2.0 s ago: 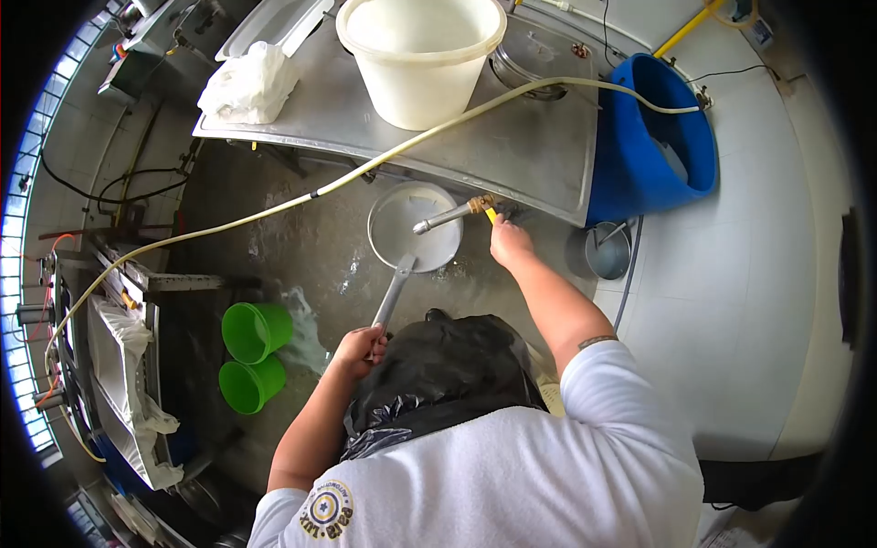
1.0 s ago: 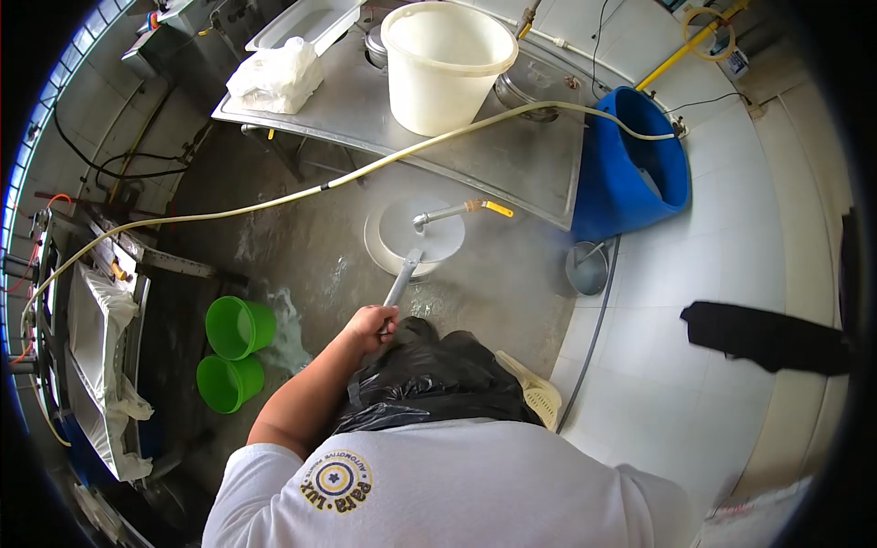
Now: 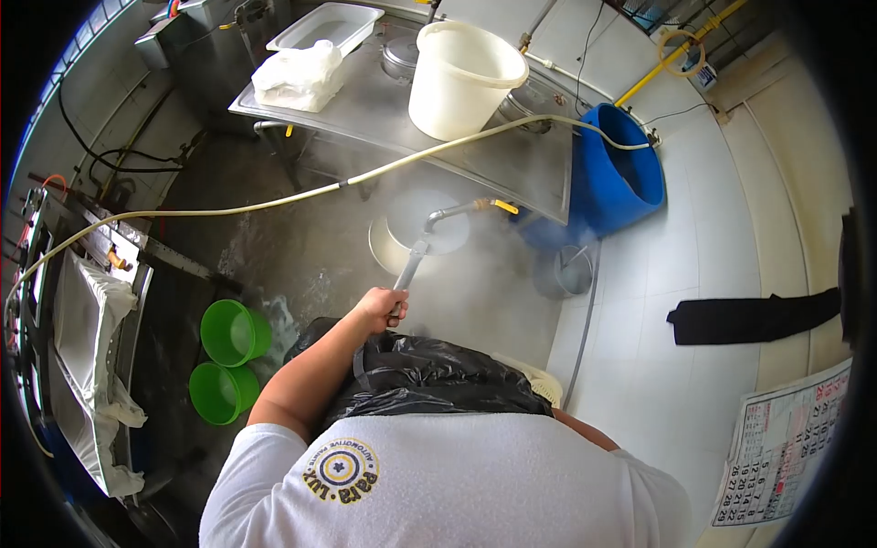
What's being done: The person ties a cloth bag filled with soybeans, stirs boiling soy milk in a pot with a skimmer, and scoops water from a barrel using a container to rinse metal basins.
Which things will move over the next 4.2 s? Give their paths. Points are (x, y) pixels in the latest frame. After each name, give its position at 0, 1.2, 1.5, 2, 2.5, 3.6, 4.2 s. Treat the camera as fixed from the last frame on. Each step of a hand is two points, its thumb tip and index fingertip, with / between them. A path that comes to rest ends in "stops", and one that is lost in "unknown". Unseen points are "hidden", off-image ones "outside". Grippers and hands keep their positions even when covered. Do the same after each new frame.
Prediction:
long-handled metal skimmer ladle: (423, 233) (428, 241) (431, 241) (445, 241) (424, 239) (444, 242) (421, 249)
left hand: (407, 294)/(404, 300) (374, 309)/(375, 306) (364, 323)/(364, 319) (399, 318)/(394, 311) (400, 323)/(396, 319) stops
right hand: (521, 394)/(523, 401) (455, 287)/(448, 297) (465, 289)/(463, 300) (471, 293)/(471, 303) (462, 291)/(462, 302) (474, 296)/(472, 306) (460, 301)/(459, 311)

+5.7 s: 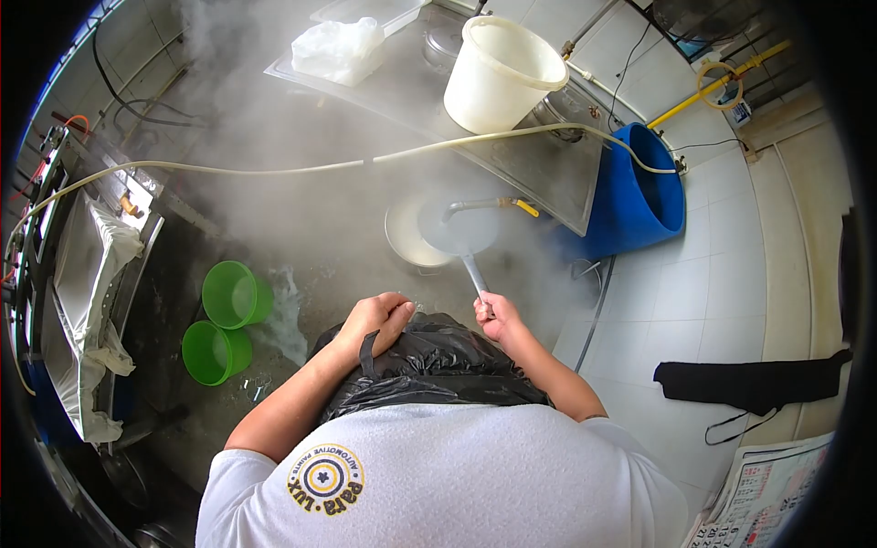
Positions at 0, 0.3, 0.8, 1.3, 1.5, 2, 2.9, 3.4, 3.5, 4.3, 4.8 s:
long-handled metal skimmer ladle: (462, 237) (453, 228) (431, 235) (455, 242) (458, 238) (463, 226) (482, 219) (425, 246) (403, 262) (351, 346) (415, 375)
left hand: (411, 307)/(406, 307) (411, 305)/(407, 305) (408, 306)/(404, 305) (408, 307)/(404, 306) (413, 304)/(406, 303) (473, 280)/(477, 296) (461, 279)/(458, 281) (409, 307)/(407, 310) (383, 323)/(382, 328) (348, 399)/(346, 403) (391, 426)/(391, 431)
right hand: (481, 291)/(478, 299) (477, 287)/(475, 294) (467, 296)/(465, 305) (475, 296)/(473, 305) (478, 293)/(476, 300) (467, 288)/(459, 294) (511, 217)/(521, 206) (537, 345)/(538, 344) (540, 389)/(540, 386) (549, 429)/(554, 425) (559, 461)/(556, 460)

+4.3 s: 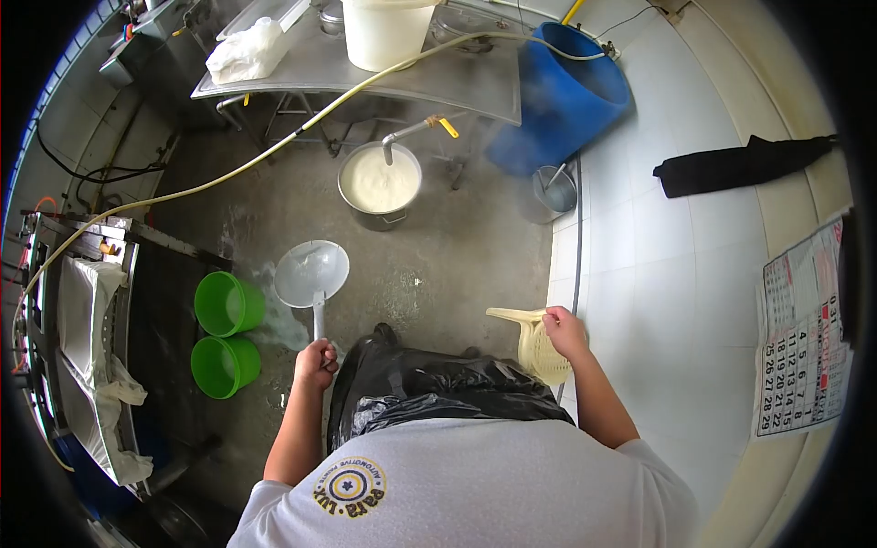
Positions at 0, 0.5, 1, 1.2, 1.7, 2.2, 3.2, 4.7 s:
long-handled metal skimmer ladle: (314, 284) (351, 274) (366, 312) (352, 310) (341, 223) (361, 182) (387, 145) (368, 180)
left hand: (326, 340)/(325, 344) (368, 349)/(368, 354) (388, 368)/(387, 369) (377, 353)/(374, 354) (348, 278)/(349, 287) (364, 228)/(362, 235) (407, 186)/(407, 191) (370, 215)/(369, 220)
right hand: (546, 315)/(551, 311) (571, 350)/(569, 351) (589, 336)/(586, 338) (582, 313)/(579, 311) (504, 249)/(507, 248) (444, 168)/(447, 151) (457, 119)/(449, 110) (551, 253)/(553, 258)

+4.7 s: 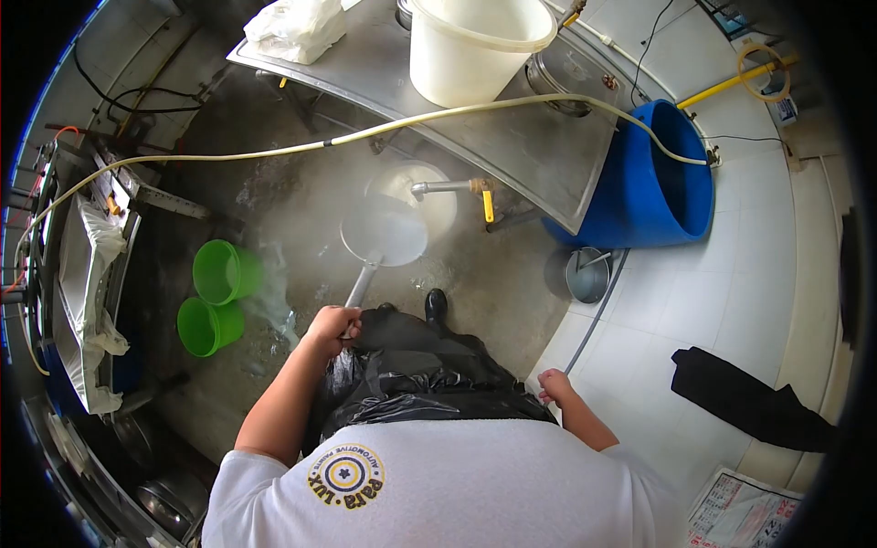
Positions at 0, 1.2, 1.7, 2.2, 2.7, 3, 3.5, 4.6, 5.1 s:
long-handled metal skimmer ladle: (380, 242) (382, 216) (408, 208) (436, 225) (594, 292) (641, 294) (663, 244) hidden hidden
white cut plastic jug scoop: hidden hidden hidden hidden (654, 194) (654, 194) (654, 194) (654, 194) (633, 191)
left hand: (358, 311)/(355, 317) (399, 279)/(399, 280) (401, 264)/(399, 267) (410, 294)/(407, 298) (572, 306)/(565, 313) (650, 313)/(633, 316) (647, 189)/(638, 190) (640, 152)/(626, 154) (651, 169)/(640, 170)
right hand: (538, 378)/(539, 380) (504, 378)/(509, 371) (515, 401)/(520, 397) (556, 373)/(559, 369) (587, 324)/(577, 326) (630, 311)/(627, 311) (706, 256)/(704, 259) (678, 104)/(675, 111) (622, 177)/(621, 175)

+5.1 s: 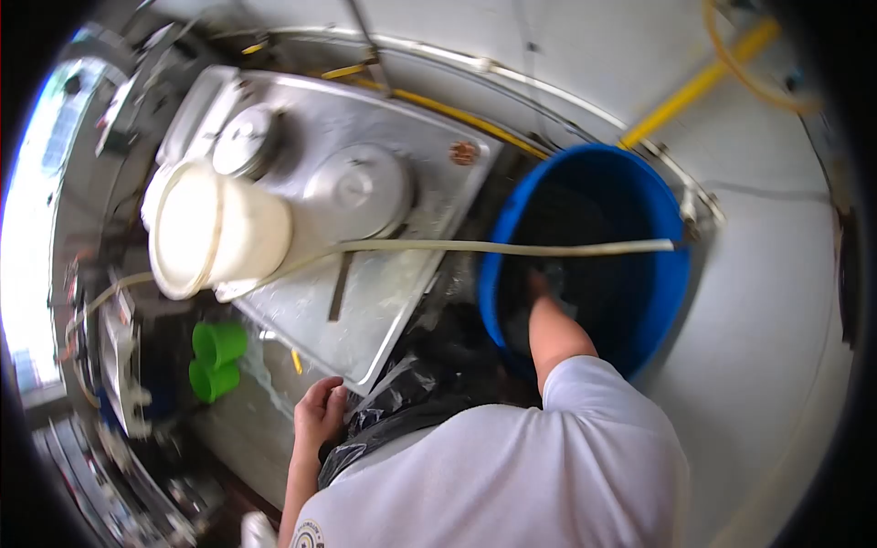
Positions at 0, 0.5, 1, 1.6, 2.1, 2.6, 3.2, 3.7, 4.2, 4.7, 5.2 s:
white cut plastic jug scoop: (532, 301) (545, 304) (459, 457) (257, 530) (212, 494) (205, 483) (148, 486) (161, 471) (152, 459) (139, 464) (103, 451)
left hand: (339, 389)/(338, 384) (303, 448)/(305, 439) (297, 503)/(300, 496) (264, 488)/(269, 482) (261, 517)/(263, 515) (275, 530)/(278, 528) (221, 533)/(223, 531) (200, 518)/(203, 519) (170, 500)/(173, 500) (159, 492)/(162, 492) (146, 478)/(148, 478)
right hand: (515, 282)/(520, 275) (549, 305)/(555, 302) (488, 469)/(505, 449) (263, 527)/(249, 512) (221, 491)/(209, 483) (207, 482)/(201, 470) (137, 476)/(131, 465) (161, 465)/(155, 457) (156, 463)/(156, 457) (139, 457)/(136, 452) (104, 441)/(102, 439)

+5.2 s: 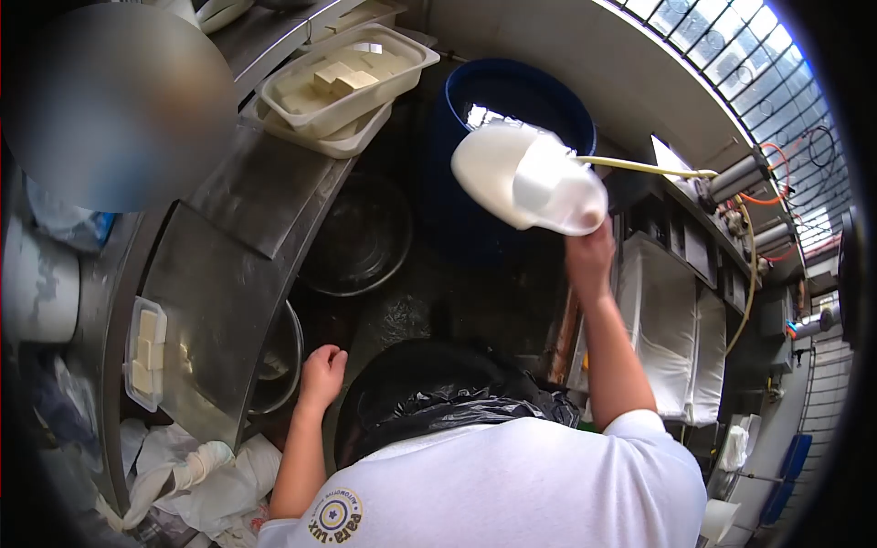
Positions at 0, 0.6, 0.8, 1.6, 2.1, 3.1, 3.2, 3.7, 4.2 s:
white cut plastic jug scoop: (528, 179) (517, 134) (516, 140) (434, 149) (426, 132) (493, 134) (507, 136) (535, 103) (413, 257)
left hand: (344, 353)/(338, 352) (350, 296)/(345, 303) (352, 296)/(346, 304) (339, 242)/(317, 223) (239, 354)/(213, 355) unknown
right hand: (573, 218)/(581, 204) (516, 146)/(517, 146) (515, 151)/(517, 149) (404, 114)/(394, 92) (384, 91)/(382, 72) (495, 147)/(503, 137) (502, 128)/(513, 129) (570, 74)/(573, 89) (391, 260)/(384, 241)

